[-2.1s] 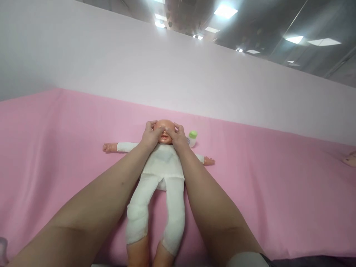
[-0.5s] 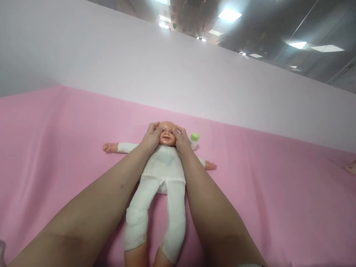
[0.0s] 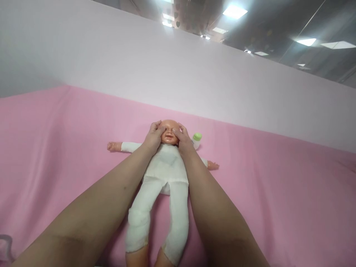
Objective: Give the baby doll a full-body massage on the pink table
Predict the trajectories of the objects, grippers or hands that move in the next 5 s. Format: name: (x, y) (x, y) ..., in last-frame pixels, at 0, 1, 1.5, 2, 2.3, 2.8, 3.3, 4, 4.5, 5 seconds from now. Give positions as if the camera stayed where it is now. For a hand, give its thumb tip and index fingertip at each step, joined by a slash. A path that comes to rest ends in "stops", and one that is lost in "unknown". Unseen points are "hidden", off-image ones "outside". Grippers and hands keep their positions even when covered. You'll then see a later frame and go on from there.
left hand: (164, 127)/(161, 122) (166, 128)/(163, 124) (167, 130)/(164, 125) (164, 127)/(165, 126) (166, 134)/(165, 133) (170, 142)/(166, 136) (165, 136)/(162, 131) (171, 141)/(166, 134) (167, 136)/(165, 132) (167, 134)/(166, 133)
right hand: (173, 130)/(178, 125) (176, 133)/(178, 126) (175, 130)/(179, 128) (182, 133)/(179, 133) (173, 140)/(176, 138) (169, 142)/(176, 136) (176, 138)/(177, 134) (169, 141)/(178, 136) (177, 138)/(178, 133) (181, 137)/(179, 133)

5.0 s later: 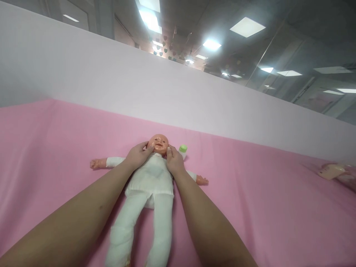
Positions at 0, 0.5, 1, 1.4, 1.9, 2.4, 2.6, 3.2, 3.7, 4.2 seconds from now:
left hand: (154, 146)/(154, 145) (157, 150)/(153, 145) (151, 145)/(152, 145) (158, 153)/(153, 146) (154, 148)/(152, 144) (156, 147)/(153, 145) (159, 152)/(154, 147) (150, 145)/(152, 145) (158, 151)/(155, 147) (155, 148)/(154, 146)
right hand: (168, 148)/(167, 145) (160, 151)/(165, 147) (167, 148)/(166, 145) (157, 154)/(165, 148) (163, 150)/(164, 145) (162, 150)/(165, 146) (156, 153)/(165, 148) (166, 148)/(167, 144) (157, 153)/(165, 148) (164, 149)/(164, 147)

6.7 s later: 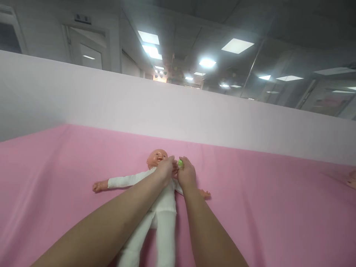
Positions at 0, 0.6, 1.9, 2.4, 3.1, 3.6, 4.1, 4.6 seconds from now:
left hand: (174, 157)/(177, 161) (139, 162)/(148, 165) (121, 155)/(139, 156) (134, 159)/(153, 161) (123, 157)/(144, 158) (131, 158)/(151, 159) (120, 156)/(139, 157) (130, 158)/(151, 159)
right hand: (183, 168)/(179, 158) (143, 182)/(140, 167) (120, 207)/(126, 178) (117, 206)/(131, 172) (111, 222)/(122, 178) (117, 206)/(132, 171) (112, 215)/(119, 181) (115, 206)/(130, 170)

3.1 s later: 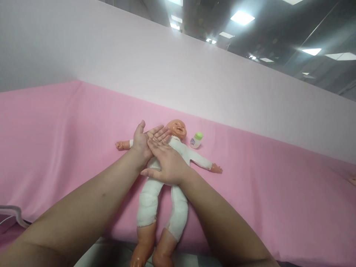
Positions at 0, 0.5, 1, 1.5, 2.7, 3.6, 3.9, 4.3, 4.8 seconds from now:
left hand: (145, 121)/(163, 126) (152, 124)/(170, 128) (141, 120)/(159, 124) (152, 123)/(172, 128) (148, 121)/(167, 126) (148, 121)/(169, 127) (144, 120)/(163, 126) (139, 119)/(158, 122) (151, 122)/(171, 128)
right hand: (140, 175)/(146, 141) (143, 164)/(154, 136) (141, 170)/(143, 143) (141, 163)/(152, 135) (143, 160)/(153, 136) (139, 169)/(149, 136) (143, 161)/(152, 138) (139, 173)/(143, 144) (142, 162)/(152, 136)

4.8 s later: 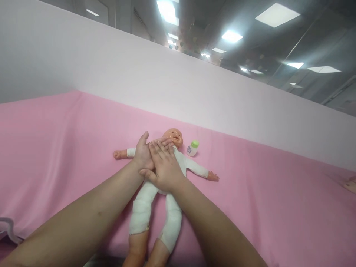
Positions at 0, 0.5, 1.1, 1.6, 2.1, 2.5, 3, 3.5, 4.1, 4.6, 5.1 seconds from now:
left hand: (149, 131)/(168, 136) (134, 128)/(152, 130) (147, 132)/(166, 136) (145, 132)/(158, 137) (165, 151)/(164, 153) (161, 151)/(160, 152) (180, 193)/(187, 192) (168, 159)/(169, 149) (162, 151)/(164, 150) (163, 152)/(165, 150) (180, 197)/(185, 195)
right hand: (139, 171)/(150, 144) (138, 180)/(140, 154) (138, 171)/(150, 146) (137, 173)/(143, 157) (149, 208)/(143, 188) (173, 166)/(171, 154) (184, 162)/(179, 158) (185, 163)/(179, 159) (151, 203)/(145, 181) (176, 161)/(174, 152) (186, 162)/(180, 158)

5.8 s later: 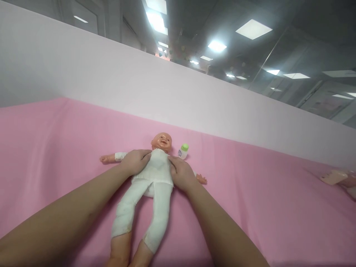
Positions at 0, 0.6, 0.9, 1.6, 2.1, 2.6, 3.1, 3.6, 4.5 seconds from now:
left hand: (152, 156)/(155, 155) (151, 156)/(154, 156) (152, 157)/(155, 156) (172, 204)/(178, 200) (162, 168)/(162, 154) (149, 155)/(150, 157) (150, 156)/(151, 157) (133, 160)/(131, 155) (121, 146)/(118, 140)
right hand: (171, 168)/(165, 162) (146, 193)/(141, 177) (159, 170)/(156, 160) (173, 170)/(170, 166) (175, 170)/(167, 164) (138, 213)/(128, 203) (157, 172)/(156, 160) (182, 177)/(186, 167) (191, 168)/(197, 163)

